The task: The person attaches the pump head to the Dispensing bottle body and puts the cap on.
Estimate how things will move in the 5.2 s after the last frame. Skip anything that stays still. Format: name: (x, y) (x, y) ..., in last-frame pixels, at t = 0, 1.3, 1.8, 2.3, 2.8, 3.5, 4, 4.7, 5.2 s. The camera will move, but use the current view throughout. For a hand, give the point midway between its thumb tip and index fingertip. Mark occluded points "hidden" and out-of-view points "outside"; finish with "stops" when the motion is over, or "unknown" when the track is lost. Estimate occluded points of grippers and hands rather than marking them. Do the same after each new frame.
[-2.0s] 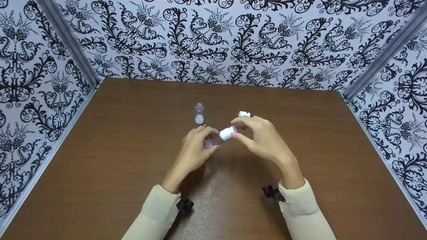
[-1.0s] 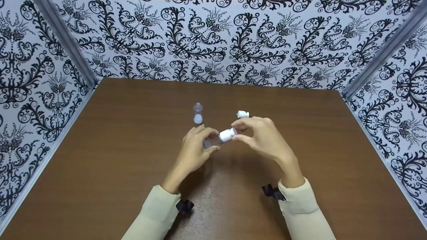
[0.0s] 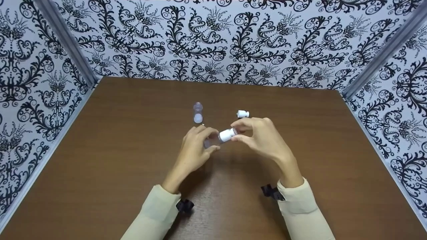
clear dispensing bottle with white pump head: (218, 138) (221, 137) (212, 128) (189, 115) (173, 112) (168, 113) stops
left hand: (220, 143) (223, 143) (215, 133) (194, 121) (178, 116) (171, 115) (171, 116) (171, 118) (167, 106)
right hand: (232, 136) (236, 132) (242, 123) (254, 123) (262, 124) (263, 125) (261, 128) (261, 128) (266, 124)

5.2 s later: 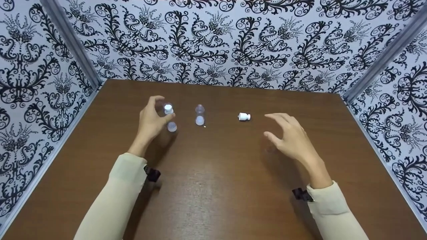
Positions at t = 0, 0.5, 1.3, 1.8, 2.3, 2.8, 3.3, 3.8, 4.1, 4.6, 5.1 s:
clear dispensing bottle body: (199, 115) (199, 115) (199, 115) (199, 115) (199, 115) (199, 114) (200, 114) (202, 114) (206, 114) (213, 117) (215, 124)
left hand: (170, 108) (174, 104) (200, 114) (199, 113) (203, 114) (204, 116) (203, 117) (206, 117) (210, 117) (217, 120) (219, 127)
right hand: (267, 126) (271, 122) (267, 109) (265, 109) (264, 111) (262, 111) (261, 110) (260, 110) (259, 110) (256, 109) (251, 113)

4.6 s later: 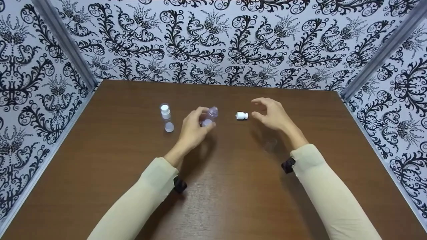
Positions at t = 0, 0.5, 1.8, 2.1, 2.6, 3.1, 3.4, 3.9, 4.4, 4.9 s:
clear dispensing bottle body: (210, 117) (212, 124) (216, 128) (216, 128) (218, 129) (219, 130) (220, 132) (218, 131) (222, 132) (222, 132)
white pump head with clear cap: (242, 116) (242, 116) (242, 119) (244, 123) (248, 118) (253, 118) (255, 122) (255, 123) (250, 121) (245, 122)
left hand: (214, 120) (216, 126) (220, 131) (220, 132) (221, 133) (222, 133) stops
right hand: (254, 108) (248, 113) (243, 123) (244, 125) (248, 120) (252, 122) (254, 125) (254, 126) (249, 125) (245, 124)

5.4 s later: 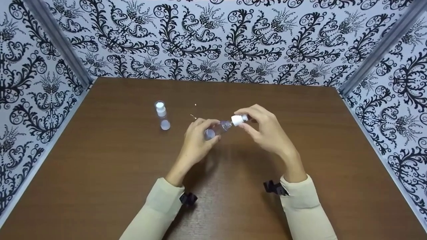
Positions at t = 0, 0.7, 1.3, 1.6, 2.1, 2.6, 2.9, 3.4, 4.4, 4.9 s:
right hand: (239, 121) (237, 123) (235, 125) (235, 125) (234, 126) stops

